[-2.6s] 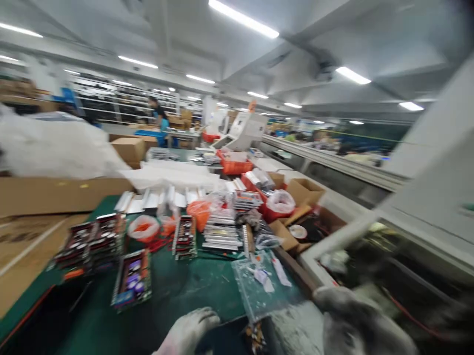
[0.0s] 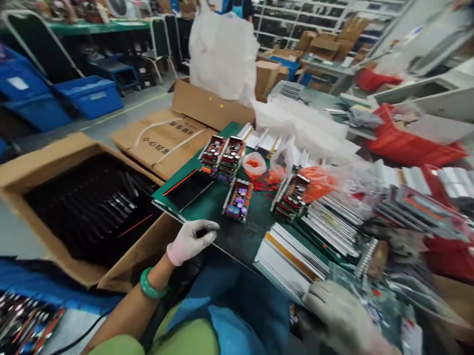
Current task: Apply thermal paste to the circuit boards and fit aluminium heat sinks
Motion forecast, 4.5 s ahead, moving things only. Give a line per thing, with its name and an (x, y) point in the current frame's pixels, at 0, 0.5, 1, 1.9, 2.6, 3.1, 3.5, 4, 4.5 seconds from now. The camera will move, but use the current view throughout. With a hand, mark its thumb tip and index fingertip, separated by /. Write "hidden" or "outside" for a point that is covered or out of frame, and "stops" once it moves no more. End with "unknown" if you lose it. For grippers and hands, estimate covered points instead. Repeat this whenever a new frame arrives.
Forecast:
aluminium heat sink with amber tape: (290, 263) (275, 263) (278, 254) (287, 253) (280, 253) (282, 255) stops
thin black spreader stick: hidden hidden (309, 232) (296, 284) (282, 249) (282, 251) (300, 264) (315, 273) (323, 297)
left hand: (215, 236)/(218, 231) (220, 262)/(226, 256) (272, 277)/(280, 277) (283, 272)/(283, 274) (274, 274)/(280, 275) (277, 275)/(281, 275) (276, 271)/(280, 273) stops
right hand: (302, 303)/(311, 318) (288, 299)/(294, 301) (321, 246)/(317, 240) (309, 294)/(299, 288) (304, 272)/(292, 264) (307, 276)/(291, 262) (330, 291)/(309, 273) (341, 300)/(318, 279) (367, 337)/(344, 316)

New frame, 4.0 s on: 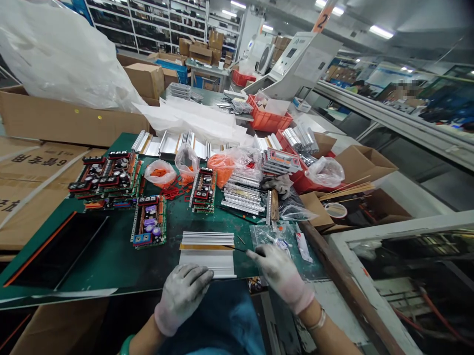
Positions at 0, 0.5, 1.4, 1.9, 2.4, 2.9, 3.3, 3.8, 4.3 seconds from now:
circuit board with purple capacitors: (150, 220) (150, 220) (150, 220) (150, 220) (150, 220) (150, 220) (145, 225) (176, 249) (205, 274)
thin black spreader stick: (243, 250) (253, 266) (229, 268) (232, 248) (234, 231) (236, 216) hidden hidden hidden
narrow aluminium clamp bar: hidden hidden hidden hidden hidden hidden hidden (237, 209) (251, 227)
left hand: (207, 277)/(213, 275) (206, 276)/(212, 275) (209, 281)/(220, 276) (196, 281)/(201, 271) (206, 277)/(213, 277) (168, 255)/(171, 242) (138, 254)/(150, 235) (146, 273)/(161, 269) (180, 293)/(188, 287)
right hand: (264, 259)/(246, 254) (283, 275)/(268, 271) (238, 271)/(226, 272) (243, 271)/(237, 266) (235, 272)/(233, 264) (247, 214)/(244, 213) (248, 209)/(248, 208) (248, 208)/(248, 208) (245, 235)/(240, 233)

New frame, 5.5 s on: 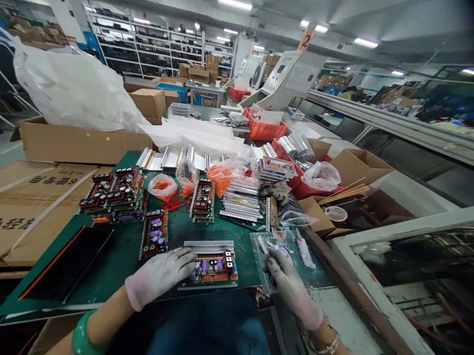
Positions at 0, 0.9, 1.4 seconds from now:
narrow aluminium clamp bar: (264, 248) (247, 258) (242, 262)
left hand: (180, 263)/(195, 266) (187, 285)/(191, 258) (183, 287)/(190, 262)
right hand: (268, 258)/(260, 249) (256, 269)/(249, 259) (252, 273)/(246, 265)

